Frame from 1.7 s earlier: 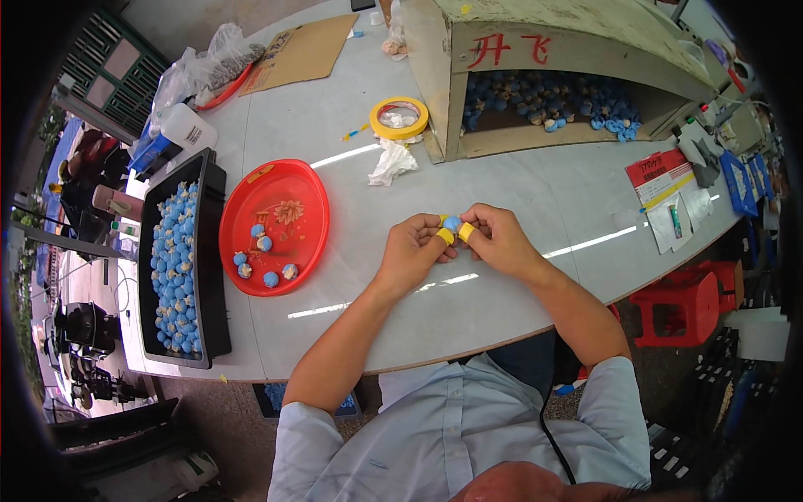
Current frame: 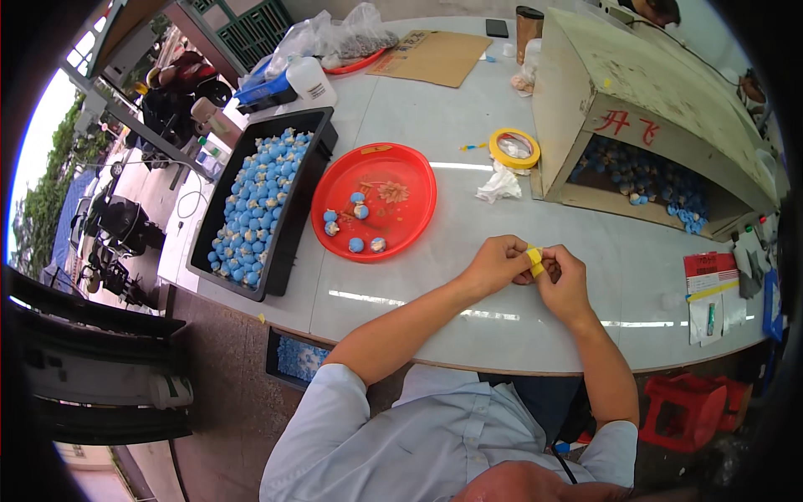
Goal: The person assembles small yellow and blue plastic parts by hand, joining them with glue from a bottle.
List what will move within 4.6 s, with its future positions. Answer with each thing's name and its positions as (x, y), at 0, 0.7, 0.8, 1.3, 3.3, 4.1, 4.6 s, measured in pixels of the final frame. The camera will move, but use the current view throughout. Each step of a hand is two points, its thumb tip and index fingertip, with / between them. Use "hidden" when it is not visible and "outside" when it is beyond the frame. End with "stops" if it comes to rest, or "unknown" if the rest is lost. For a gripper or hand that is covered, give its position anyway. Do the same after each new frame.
left hand: (528, 250)/(529, 252) (405, 213)/(420, 202) (411, 216)/(430, 207) (464, 248)/(480, 256) (504, 246)/(515, 247) (514, 254)/(526, 247) (483, 228)/(481, 216)
right hand: (536, 263)/(539, 254) (546, 237)/(548, 229) (548, 237)/(550, 230) (551, 236)/(551, 232) (554, 237)/(551, 229) (555, 237)/(552, 231) (518, 184)/(512, 166)

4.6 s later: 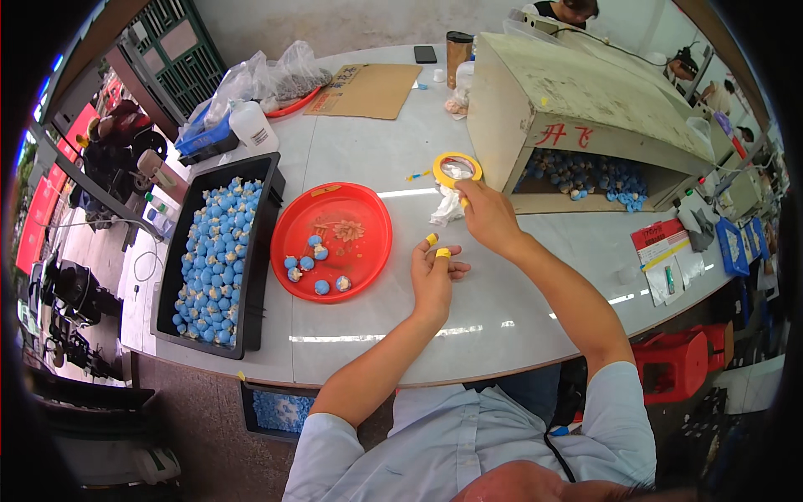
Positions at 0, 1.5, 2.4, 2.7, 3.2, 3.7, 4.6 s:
yellow tape roll: (457, 169) (485, 268) (487, 280) (491, 280) (491, 283) (496, 284) (487, 298)
left hand: (446, 249)/(442, 238) (471, 286)/(480, 264) (472, 290)/(481, 272) (471, 286)/(482, 268) (475, 290)/(490, 272) (462, 299)/(470, 259) (481, 314)/(503, 280)
right hand: (472, 203)/(465, 187) (489, 300)/(503, 258) (490, 303)/(506, 266) (491, 303)/(507, 264) (492, 308)/(507, 266) (503, 302)/(513, 272) (507, 292)/(508, 270)

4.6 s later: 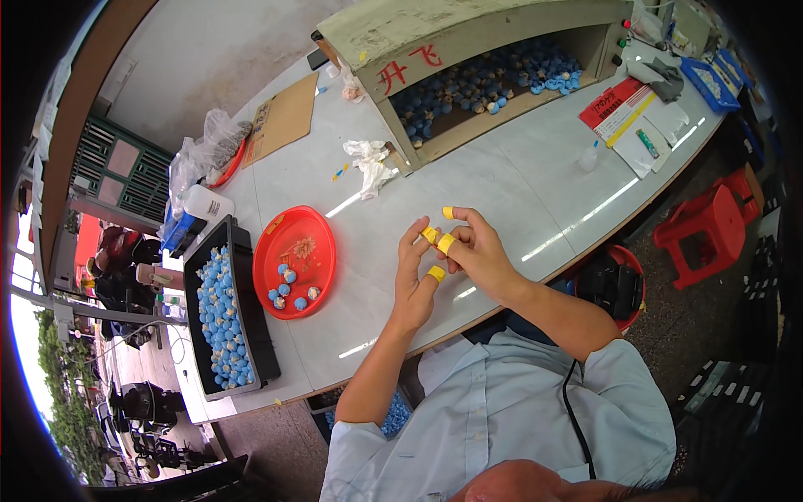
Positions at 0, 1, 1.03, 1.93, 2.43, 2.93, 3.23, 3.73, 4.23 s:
yellow tape roll: (452, 251) (449, 271) (449, 273) (421, 211) (432, 273) (428, 265) (425, 260) (421, 253) (431, 268)
left hand: (435, 272)/(439, 232) (442, 257)/(445, 256) (443, 258)/(447, 257) (428, 258)/(439, 245) (396, 246)/(401, 223) (420, 254)/(427, 244) (424, 258)/(424, 249) (415, 252)/(417, 242) (461, 288)/(459, 290)
right hand: (446, 241)/(446, 218) (435, 228)/(419, 227) (436, 228)/(420, 227) (450, 219)/(438, 162) (449, 305)/(438, 244) (436, 264)/(425, 234) (432, 261)/(425, 232) (428, 252)/(421, 247) (424, 235)/(422, 237)

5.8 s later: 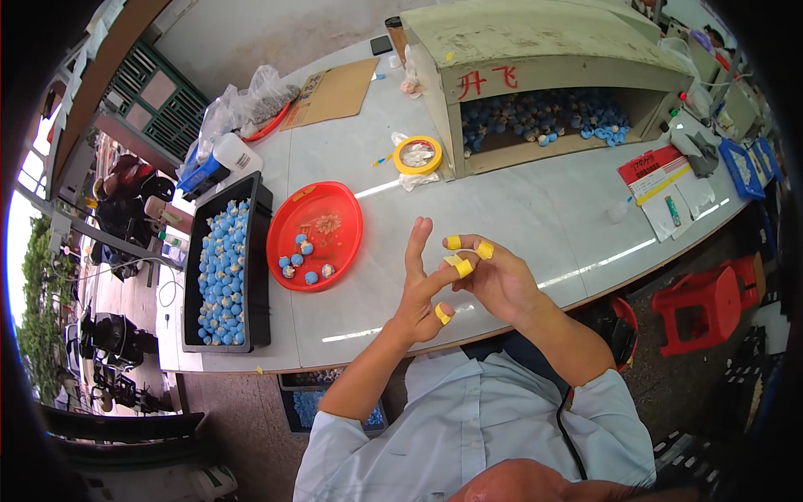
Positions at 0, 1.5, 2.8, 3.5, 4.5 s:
left hand: (459, 302)/(468, 264) (471, 312)/(475, 274) (466, 299)/(499, 279) (453, 313)/(495, 264) (471, 251)/(473, 249)
right hand: (480, 248)/(456, 236) (497, 289)/(487, 275) (498, 283)/(500, 256) (502, 268)/(501, 240) (537, 243)/(533, 234)

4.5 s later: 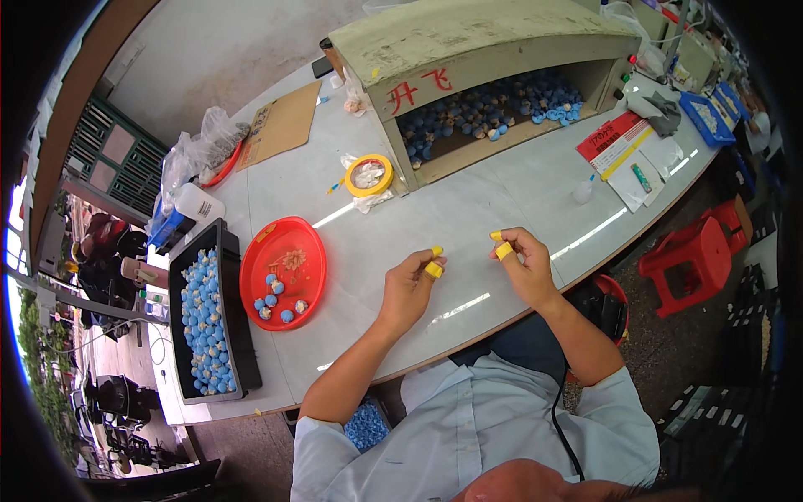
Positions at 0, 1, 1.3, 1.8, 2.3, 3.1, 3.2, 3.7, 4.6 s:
blue toy figure head: hidden (449, 243) (437, 266) (437, 267) (440, 269) (446, 281) (446, 282) (442, 278) (440, 277)
small glue bottle with blue nozzle: (582, 192) (582, 192) (582, 192) (589, 192) (496, 234) (479, 280) (477, 281) (474, 286) (471, 288)
left hand: (438, 263)/(441, 261) (422, 248)/(428, 240) (435, 265)/(437, 251) (436, 266)/(437, 259) (437, 268)/(440, 258) (448, 283)/(448, 271) (447, 283)/(448, 271) (440, 276)/(445, 270) (437, 276)/(441, 268)
right hand: (503, 244)/(498, 235) (459, 243)/(451, 202) (457, 269)/(445, 228) (579, 190)/(596, 181) (490, 241)/(491, 229) (471, 282)/(476, 267) (470, 282)/(475, 268) (466, 288)/(471, 274) (464, 290)/(470, 276)

